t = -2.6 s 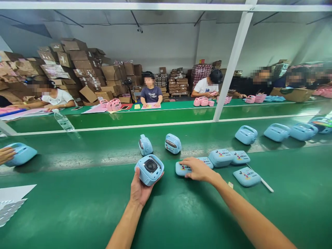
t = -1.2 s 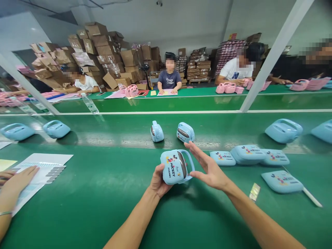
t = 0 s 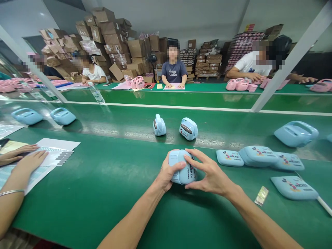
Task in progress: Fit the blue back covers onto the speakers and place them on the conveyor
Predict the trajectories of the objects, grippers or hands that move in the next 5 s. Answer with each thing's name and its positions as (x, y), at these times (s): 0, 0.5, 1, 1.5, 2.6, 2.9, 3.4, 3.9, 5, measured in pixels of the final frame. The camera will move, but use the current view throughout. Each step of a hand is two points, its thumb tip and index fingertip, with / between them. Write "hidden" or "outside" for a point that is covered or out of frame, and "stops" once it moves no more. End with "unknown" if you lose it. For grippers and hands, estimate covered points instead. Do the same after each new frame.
blue speaker with handle: (180, 167) (179, 167) (184, 157) (186, 160) (198, 156) (204, 159) (202, 165) (201, 168) (215, 125)
blue speaker with handle: (296, 134) (296, 134) (296, 134) (296, 134) (296, 134) (296, 134) (296, 134) (296, 134) (272, 130)
blue Mickey back cover: (189, 167) (187, 168) (179, 161) (181, 170) (182, 168) hidden hidden hidden hidden
left hand: (185, 163)/(180, 152) (184, 162)/(179, 153) (177, 163)/(173, 146) (184, 167)/(178, 148) (183, 169)/(179, 153) (190, 170)/(181, 153) (198, 178)/(191, 158) (198, 177)/(189, 157) (186, 164)/(185, 159)
right hand: (186, 187)/(182, 157) (181, 185)/(180, 156) (193, 159)/(190, 144) (188, 174)/(192, 150) (186, 172)/(186, 146) (201, 153)/(190, 146) (211, 151)/(193, 157) (201, 157)/(192, 156) (281, 124)/(280, 119)

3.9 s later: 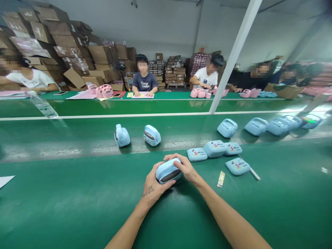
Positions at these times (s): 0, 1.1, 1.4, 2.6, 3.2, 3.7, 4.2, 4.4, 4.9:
blue speaker with handle: (169, 172) (176, 133) stops
blue speaker with handle: (227, 128) (223, 129) (215, 125) (162, 169) (150, 166) stops
blue Mickey back cover: hidden hidden hidden hidden (214, 148) (214, 148) (214, 148) (212, 147) (213, 139)
blue Mickey back cover: (216, 147) (216, 147) (216, 147) (211, 139) (173, 164) (172, 164) (174, 162) stops
left hand: (174, 182)/(165, 164) (162, 172)/(161, 168) (164, 173)/(163, 165) (170, 178)/(155, 157) (154, 166)/(144, 157) stops
right hand: (173, 162)/(167, 163) (226, 125)/(226, 121) (217, 121)/(215, 116) (213, 150)/(206, 135) (182, 174)/(168, 162) (182, 174)/(167, 165) (188, 165)/(172, 150) (214, 152)/(201, 140) (215, 147)/(208, 135)

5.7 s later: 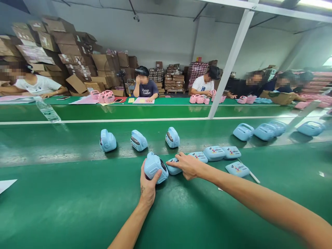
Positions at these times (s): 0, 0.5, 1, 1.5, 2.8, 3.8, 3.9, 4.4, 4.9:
blue speaker with handle: (156, 168) (156, 168) (158, 171) (164, 176) (164, 178) (162, 179) (162, 179) (161, 168) (163, 171)
blue Mickey back cover: (174, 164) (173, 160) (164, 169) (168, 175) (171, 176) (169, 176) (169, 177) (162, 170) (163, 179)
blue Mickey back cover: (174, 168) (183, 162) stops
left hand: (159, 170)/(147, 159) (159, 171)/(147, 159) (157, 172)/(152, 160) (159, 175)/(162, 166) (164, 176)/(160, 163) (166, 174)/(159, 163) (166, 173)/(158, 164) (156, 172)/(152, 160) (162, 175)/(157, 162)
right hand: (185, 173)/(166, 163) (178, 167)/(169, 152) (166, 186)/(163, 160) (167, 197)/(162, 163) (168, 201)/(163, 164) (167, 202)/(163, 165) (167, 202)/(162, 165) (169, 171)/(169, 154) (169, 183)/(169, 160)

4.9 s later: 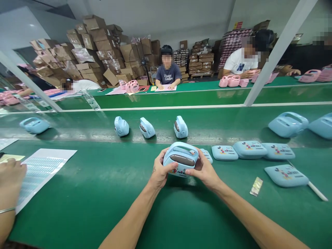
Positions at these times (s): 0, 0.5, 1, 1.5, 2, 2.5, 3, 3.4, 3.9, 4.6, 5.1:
blue speaker with handle: (181, 159) (184, 158) (211, 123) (198, 128) stops
blue speaker with handle: (288, 125) (288, 125) (288, 125) (278, 120) (252, 120) (178, 158) (165, 154) (174, 162) (176, 165) (180, 166) (177, 167)
blue Mickey back cover: (179, 169) (181, 167) (202, 128) hidden hidden hidden hidden hidden hidden hidden hidden
blue Mickey back cover: (206, 156) (206, 156) (206, 156) (206, 156) (206, 156) (206, 156) (196, 151) (182, 160) (183, 164) (176, 166) (186, 168)
left hand: (179, 163)/(174, 150) (176, 159)/(175, 150) (177, 158)/(176, 153) (181, 162)/(180, 158) (186, 165)/(182, 154) (185, 169)/(170, 147) (165, 153)/(166, 148) (177, 161)/(177, 154) (172, 158)/(178, 154) (170, 158)/(179, 154) (179, 163)/(176, 150)
right hand: (185, 173)/(187, 149) (186, 167)/(189, 151) (203, 129)/(213, 124) (275, 113)/(277, 112) (252, 119)/(250, 118) (192, 156)/(188, 141) (195, 162)/(193, 147) (178, 166)/(181, 146) (181, 182)/(178, 149) (188, 181)/(183, 146) (183, 188)/(178, 155)

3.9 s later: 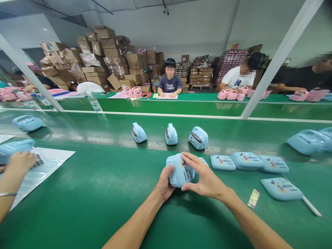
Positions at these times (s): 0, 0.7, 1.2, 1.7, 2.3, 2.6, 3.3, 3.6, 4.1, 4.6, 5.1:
blue speaker with handle: (179, 170) (183, 172) (180, 173) (178, 173) (180, 165) (181, 161) (180, 164) (179, 164) (216, 131) (213, 134) (205, 135)
blue Mickey back cover: (185, 170) (179, 171) (188, 174) (186, 174) (178, 167) (180, 165) (181, 170) (180, 169) (212, 135) (209, 137) hidden
left hand: (173, 164)/(179, 161) (171, 164)/(180, 161) (180, 170)/(177, 157) (183, 169)/(176, 158) (174, 165)/(170, 155) (175, 170)/(169, 152) (172, 163)/(174, 160) (167, 160)/(172, 160) (177, 165)/(177, 159) (182, 169)/(181, 164) (183, 171)/(182, 167)
right hand: (181, 190)/(180, 156) (188, 188)/(185, 153) (183, 196)/(179, 161) (182, 196)/(180, 162) (184, 175)/(188, 150) (186, 170)/(183, 158) (181, 175)/(185, 157) (179, 178)/(183, 155) (209, 139)/(219, 133) (217, 144)/(219, 132) (295, 131)/(300, 127)

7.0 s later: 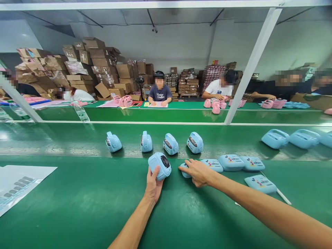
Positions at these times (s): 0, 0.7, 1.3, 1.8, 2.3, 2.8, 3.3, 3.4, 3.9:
blue speaker with handle: (159, 166) (161, 169) (163, 168) (171, 172) (172, 176) (172, 178) (174, 179) (174, 179) (171, 180)
blue Mickey back cover: (186, 169) (187, 168) (189, 167) (179, 172) (176, 176) (168, 179) (178, 180) stops
left hand: (159, 165)/(158, 160) (162, 168)/(156, 158) (164, 169)/(156, 157) (172, 179)/(164, 160) (168, 175)/(167, 162) (159, 175)/(172, 169) (171, 177)/(173, 167) (172, 177)/(171, 164) (176, 176)/(169, 166)
right hand: (196, 180)/(181, 171) (190, 163)/(185, 157) (193, 160)/(185, 153) (172, 177)/(173, 160) (174, 195)/(171, 163) (184, 183)/(182, 152) (174, 206)/(169, 169) (175, 205)/(171, 168) (178, 201)/(172, 169)

